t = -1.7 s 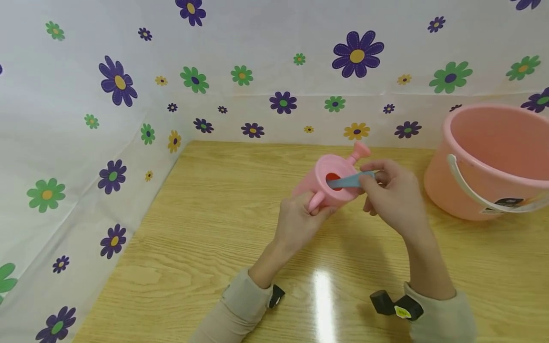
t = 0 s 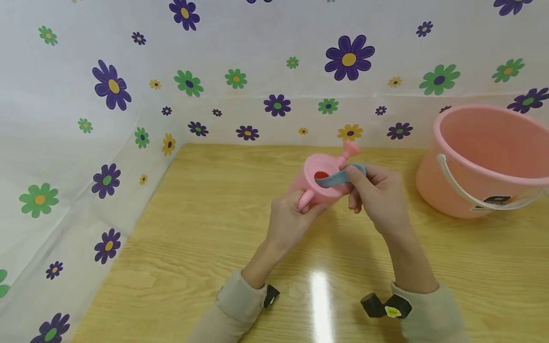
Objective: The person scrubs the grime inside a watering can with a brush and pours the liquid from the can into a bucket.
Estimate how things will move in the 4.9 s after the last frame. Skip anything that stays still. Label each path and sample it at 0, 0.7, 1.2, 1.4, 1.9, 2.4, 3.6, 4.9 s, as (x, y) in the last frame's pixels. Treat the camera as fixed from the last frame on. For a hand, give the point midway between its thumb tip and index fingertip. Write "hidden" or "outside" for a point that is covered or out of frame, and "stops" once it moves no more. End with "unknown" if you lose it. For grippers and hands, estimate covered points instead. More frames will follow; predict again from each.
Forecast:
small pink watering can: (320, 182) (323, 183) (327, 186) (326, 185) (326, 186) (323, 183) (321, 182) (329, 190)
blue scrub brush with white bristles: (333, 180) (340, 179) (340, 185) (344, 180) (342, 181) (336, 182) (332, 182) (340, 191)
left hand: (304, 209) (307, 212) (310, 214) (309, 214) (309, 213) (306, 211) (304, 209) (310, 218)
right hand: (334, 169) (337, 170) (336, 170) (341, 169) (341, 167) (335, 166) (338, 170) (331, 182)

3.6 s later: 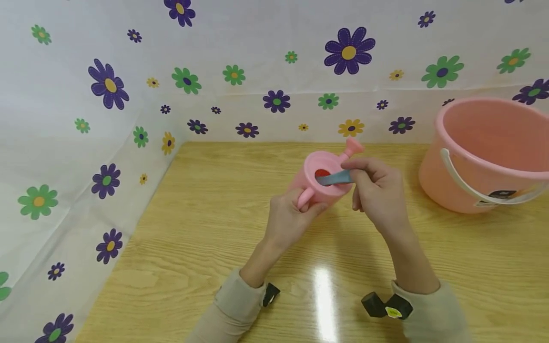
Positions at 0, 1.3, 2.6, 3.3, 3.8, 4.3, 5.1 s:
small pink watering can: (321, 179) (329, 188) (333, 188) (329, 188) (331, 188) (331, 189) (328, 182)
blue scrub brush with white bristles: (333, 179) (341, 189) (344, 187) (341, 189) (341, 191) (343, 191) (343, 177)
left hand: (305, 207) (311, 216) (314, 217) (312, 217) (314, 218) (315, 218) (311, 211)
right hand: (339, 167) (331, 180) (336, 177) (330, 181) (330, 184) (334, 183) (336, 170)

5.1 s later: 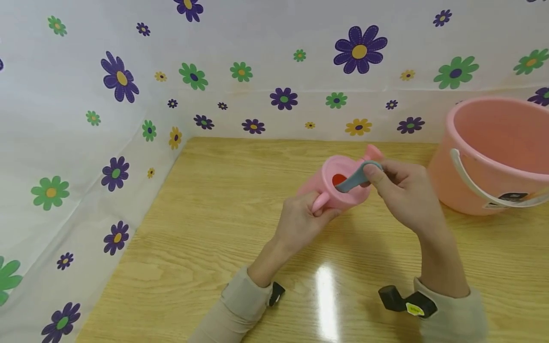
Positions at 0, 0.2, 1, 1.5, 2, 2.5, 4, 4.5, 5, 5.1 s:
small pink watering can: (335, 185) (335, 186) (330, 185) (325, 180) (323, 178) (322, 180) stops
blue scrub brush with white bristles: (351, 182) (346, 186) (342, 185) (341, 178) (340, 177) (342, 178) (363, 171) stops
left hand: (317, 214) (317, 214) (312, 212) (308, 206) (307, 206) (307, 207) stops
right hand: (344, 175) (337, 180) (341, 182) (341, 183) (341, 182) (345, 179) (371, 162) (375, 161) stops

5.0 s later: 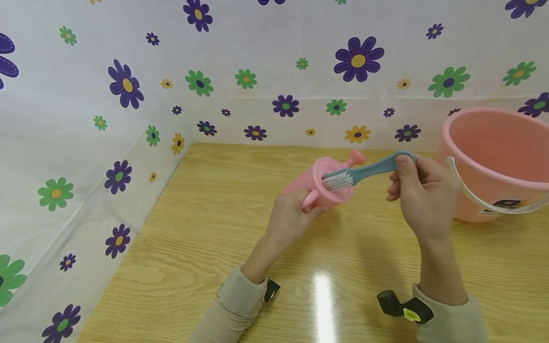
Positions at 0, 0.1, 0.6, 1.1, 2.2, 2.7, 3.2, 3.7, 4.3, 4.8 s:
small pink watering can: (323, 184) (323, 184) (324, 183) (326, 184) (325, 182) (319, 180) (317, 178) (314, 178) stops
blue scrub brush with white bristles: (368, 171) (369, 170) (373, 170) (377, 170) (385, 158) (377, 161) (366, 173) (358, 175) (355, 189) (367, 175)
left hand: (306, 210) (307, 211) (308, 211) (307, 212) (310, 204) (309, 200) (307, 198) (303, 196) (300, 200) (303, 192)
right hand: (379, 161) (380, 160) (385, 160) (390, 158) (405, 153) (395, 155) (385, 174) (374, 185) (356, 208) (361, 200)

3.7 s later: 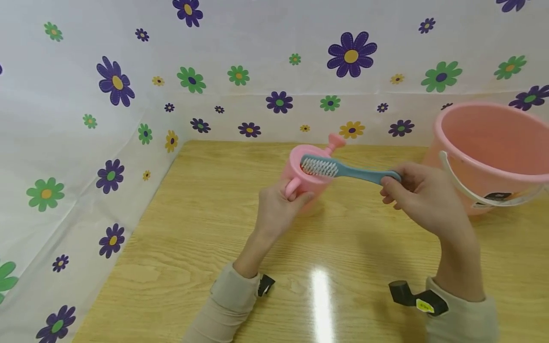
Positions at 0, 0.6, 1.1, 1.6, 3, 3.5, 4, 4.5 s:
small pink watering can: (308, 174) (305, 175) (306, 174) (299, 170) (297, 169) (296, 169) (301, 163) (327, 154)
blue scrub brush with white bristles: (351, 171) (348, 186) (361, 171) (367, 169) (364, 187) (364, 188) (367, 189) (399, 203)
left hand: (296, 193) (294, 197) (297, 189) (290, 190) (291, 182) (291, 183) (295, 173) (312, 171)
right hand: (367, 181) (350, 205) (355, 196) (355, 187) (351, 200) (352, 200) (356, 200) (409, 153)

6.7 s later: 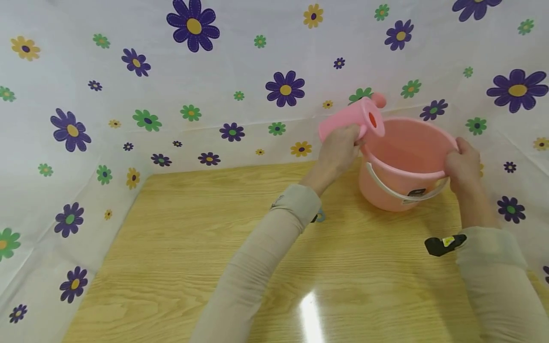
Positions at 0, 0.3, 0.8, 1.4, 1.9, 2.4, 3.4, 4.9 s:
small pink watering can: (353, 124) (351, 123) (354, 120) (357, 117) (360, 117) (364, 116) (371, 115) (378, 114)
left hand: (346, 145) (348, 143) (347, 140) (353, 138) (354, 140) (355, 139) stops

